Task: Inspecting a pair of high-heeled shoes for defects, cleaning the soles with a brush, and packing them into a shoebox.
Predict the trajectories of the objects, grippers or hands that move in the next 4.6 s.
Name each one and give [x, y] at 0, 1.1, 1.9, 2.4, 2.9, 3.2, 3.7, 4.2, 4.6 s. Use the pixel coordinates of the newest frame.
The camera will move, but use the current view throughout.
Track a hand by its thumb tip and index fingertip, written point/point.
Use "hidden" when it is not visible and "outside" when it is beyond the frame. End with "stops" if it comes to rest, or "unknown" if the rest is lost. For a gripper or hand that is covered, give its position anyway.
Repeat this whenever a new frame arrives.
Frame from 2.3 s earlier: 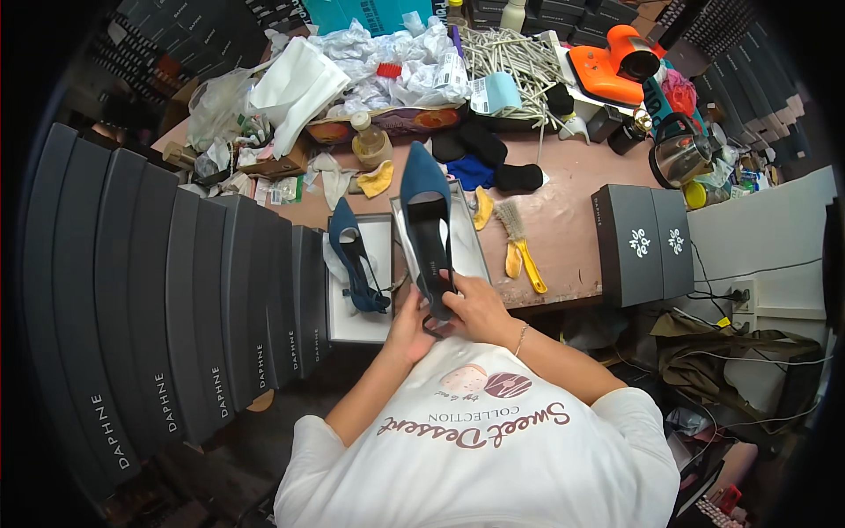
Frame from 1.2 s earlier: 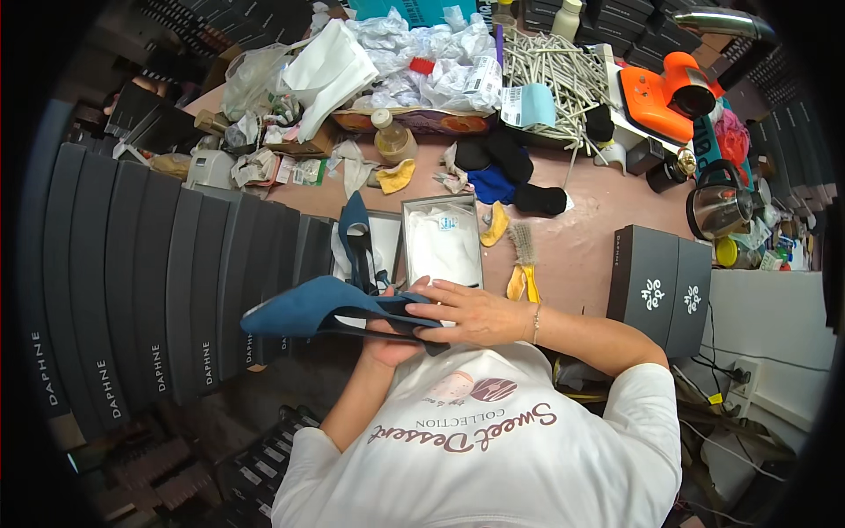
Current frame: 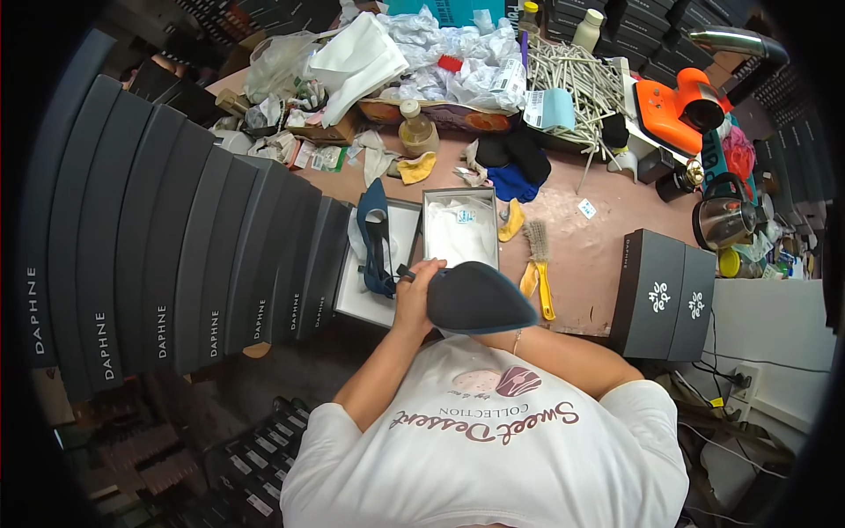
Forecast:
teal high-heeled shoe: [473, 297] [414, 282] [433, 254] [451, 246] [456, 241] stops
teal high-heeled shoe: [375, 238] [375, 238] [375, 238] [367, 233] [360, 239] [362, 257] [363, 267] [366, 270] [377, 282]
black oval sponge: hidden [460, 323] [481, 295] [467, 283] [441, 310] hidden hidden hidden [481, 304]
left hand: [428, 267]/[438, 260] [397, 246]/[409, 234] [437, 259]/[455, 260] [389, 282]/[374, 262] [372, 274]/[373, 251] [402, 286]/[392, 263] [364, 290]/[369, 287] [412, 284]/[424, 283] [417, 305]/[425, 302]
right hand: [453, 314]/[441, 300] [441, 292]/[430, 293] [497, 313]/[483, 298] [481, 288]/[473, 273] [451, 307]/[430, 282] [414, 312]/[424, 302] [421, 309]/[430, 302] [432, 320]/[437, 312] [463, 299]/[469, 273]

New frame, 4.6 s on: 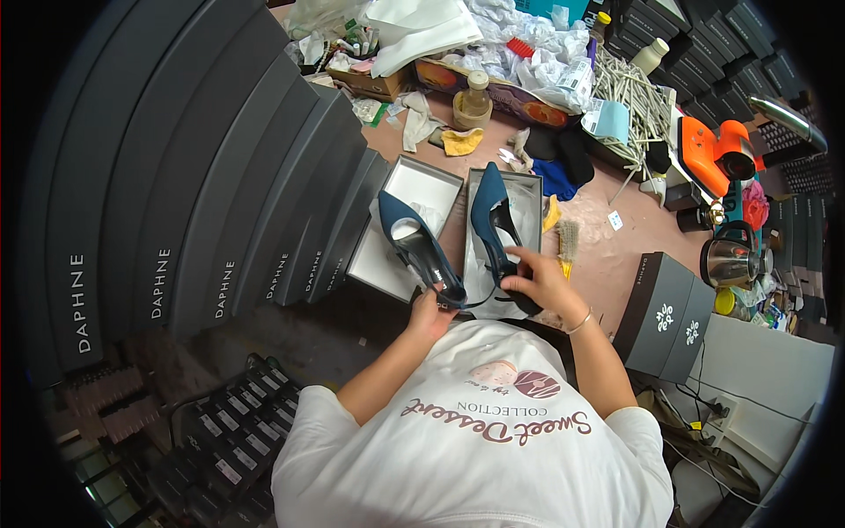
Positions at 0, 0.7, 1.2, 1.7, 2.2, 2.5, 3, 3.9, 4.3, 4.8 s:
teal high-heeled shoe: [421, 251] [448, 280] [410, 268] [445, 277] [498, 295] [454, 261] [525, 318] [479, 311] [493, 265] [487, 266]
black oval sponge: [520, 293] [480, 299] [523, 317] [517, 301] [510, 284] [506, 273] hidden hidden hidden [543, 280]
left hand: [439, 281]/[445, 278] [426, 271]/[453, 271] [433, 256]/[449, 261] [423, 253]/[441, 251] [439, 253]/[455, 256] [408, 231]/[422, 225] [446, 229]/[461, 240] [443, 248]/[451, 265] [445, 244]/[457, 245] [446, 236]/[457, 237]
right hand: [502, 285]/[508, 258] [465, 280]/[462, 265] [518, 316]/[513, 290] [475, 303]/[463, 293] [470, 297]/[465, 288] [514, 300]/[501, 281] [470, 285]/[466, 273] [469, 308]/[458, 298] [487, 300]/[473, 287] [545, 307]/[534, 293]

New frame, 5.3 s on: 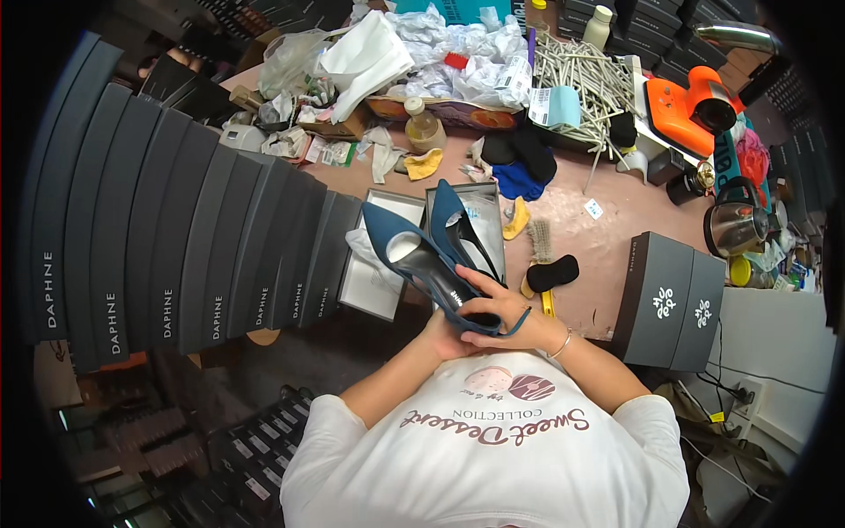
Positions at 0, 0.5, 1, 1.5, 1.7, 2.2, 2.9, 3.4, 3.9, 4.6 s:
teal high-heeled shoe: [457, 227] [457, 227] [467, 243] [433, 266] [433, 277] [392, 240] stops
teal high-heeled shoe: [429, 267] [462, 267] [583, 273] [559, 272] [525, 281] [460, 232] [447, 237] [468, 283] [478, 298] [459, 287]
black oval sponge: [552, 273] [552, 273] [552, 273] [552, 273] [552, 273] [552, 273] [552, 273] [552, 264] [505, 268] [571, 207]
left hand: [459, 285]/[492, 290] [452, 268]/[458, 245] [471, 254]/[459, 242] [449, 289]/[462, 306] [421, 299]/[458, 337] [379, 230]/[370, 217] [435, 239]/[475, 226] [464, 334]/[472, 328] [474, 344]/[476, 343] [453, 338]/[461, 336]
right hand: [470, 346]/[461, 315] [459, 332]/[468, 290] [614, 340]/[600, 319] [610, 323]/[595, 313] [593, 323]/[572, 318] [529, 274]/[508, 263] [472, 319]/[458, 341] [561, 274]/[560, 247] [512, 296]/[488, 275] [550, 255]/[560, 249]

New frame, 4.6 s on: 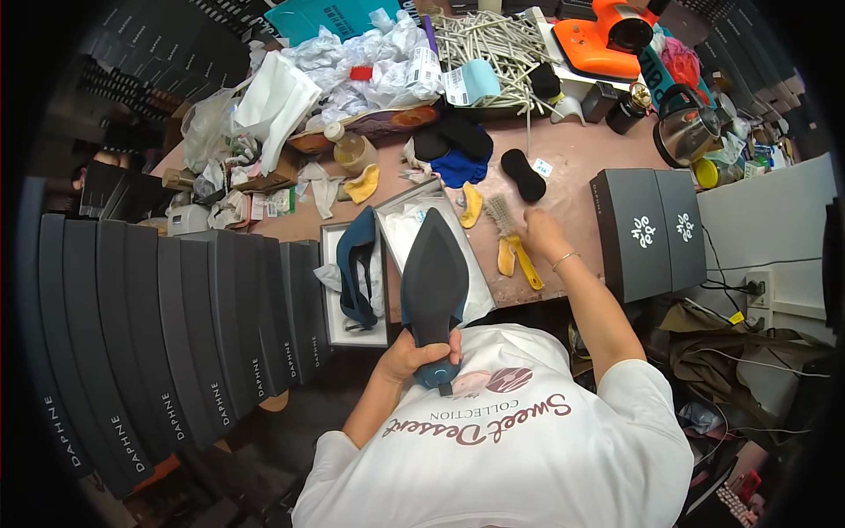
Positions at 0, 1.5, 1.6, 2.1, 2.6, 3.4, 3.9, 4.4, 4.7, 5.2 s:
teal high-heeled shoe: [433, 293] [439, 295] [433, 297] [428, 293] [391, 281] [429, 206] [429, 252] [419, 273] [429, 272] [416, 277]
yellow-handled brush: [514, 242] [525, 179] [468, 224] [445, 333] [510, 276] [509, 209] stops
left hand: [445, 346]/[453, 339] [445, 338]/[456, 338] [410, 318]/[454, 329] [396, 290]/[443, 292] [355, 263]/[399, 260] [440, 292]/[472, 306] [431, 281]/[418, 262] [415, 277]/[431, 267] [411, 282]/[440, 267] [399, 266]/[430, 265]
right hand: [514, 227]/[522, 218] [538, 205]/[535, 164] [497, 253]/[489, 210] [476, 350]/[457, 320] [530, 294]/[522, 265] [448, 253]/[456, 214] [457, 295]/[460, 257] [457, 308]/[443, 289] [430, 293]/[430, 280] [485, 342]/[474, 281]

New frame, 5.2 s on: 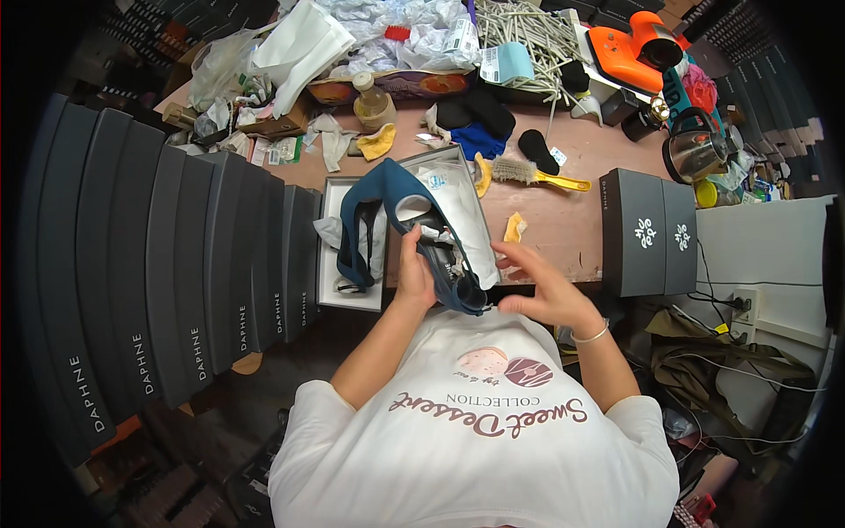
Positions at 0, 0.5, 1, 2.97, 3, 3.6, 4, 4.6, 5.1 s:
teal high-heeled shoe: [358, 231] [358, 231] [358, 231] [358, 231] [358, 231] [358, 231] [358, 231] [362, 212] [341, 214]
teal high-heeled shoe: [429, 238] [540, 249] [556, 253] [532, 212] [532, 215] [557, 248] [560, 239] [571, 222] [571, 216]
white shoe dust bag: [454, 206] [454, 206] [448, 217] [488, 160] [487, 163] [543, 200] [576, 223] [570, 218] [571, 215]
left hand: [414, 223]/[445, 227] [502, 277]/[507, 265] [447, 242]/[449, 238] [445, 197]/[455, 177] [436, 193]/[442, 171] [533, 259]/[542, 246] [564, 299]/[589, 290] [367, 236]/[339, 215] [345, 225]/[351, 219]
right hand: [500, 309]/[495, 246] [551, 318]/[555, 282] [562, 310]/[568, 288] [591, 233]/[553, 220] [594, 231]/[556, 217] [589, 258]/[568, 240] [541, 275]/[558, 256] [530, 264]/[534, 236] [394, 324]/[385, 299]

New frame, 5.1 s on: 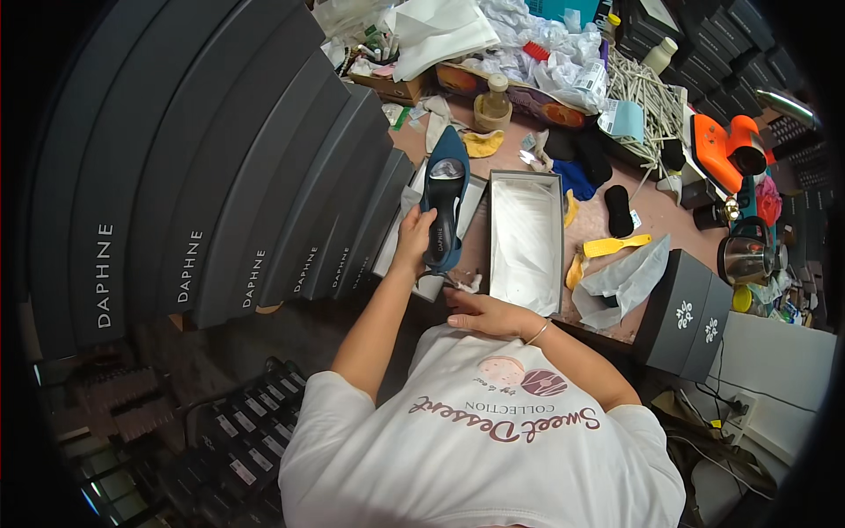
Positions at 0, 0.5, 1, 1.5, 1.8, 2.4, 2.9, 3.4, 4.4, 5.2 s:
teal high-heeled shoe: [444, 198] [495, 232] [513, 236] [537, 250] [537, 264] [612, 261] [642, 278] [642, 303] [636, 285] [647, 265]
white shoe dust bag: [411, 205] [411, 205] [411, 205] [411, 205] [427, 233] [510, 228] [548, 239] [555, 258] [631, 217] [650, 256]
left hand: [434, 209]/[439, 205] [471, 245]/[475, 237] [512, 256]/[508, 247] [498, 260]/[493, 243] [422, 231]/[418, 228] [433, 194]/[436, 193] [522, 275]/[526, 267] [545, 210]/[551, 203] [599, 262]/[599, 251] [581, 336]/[593, 301]
right hand: [451, 319]/[445, 292] [500, 269]/[513, 264] [527, 299]/[540, 301] [544, 315]/[549, 292] [546, 323]/[549, 308] [600, 303]/[596, 290] [642, 330]/[623, 307] [647, 352]/[621, 333] [653, 307]/[627, 287] [585, 287]/[608, 261]

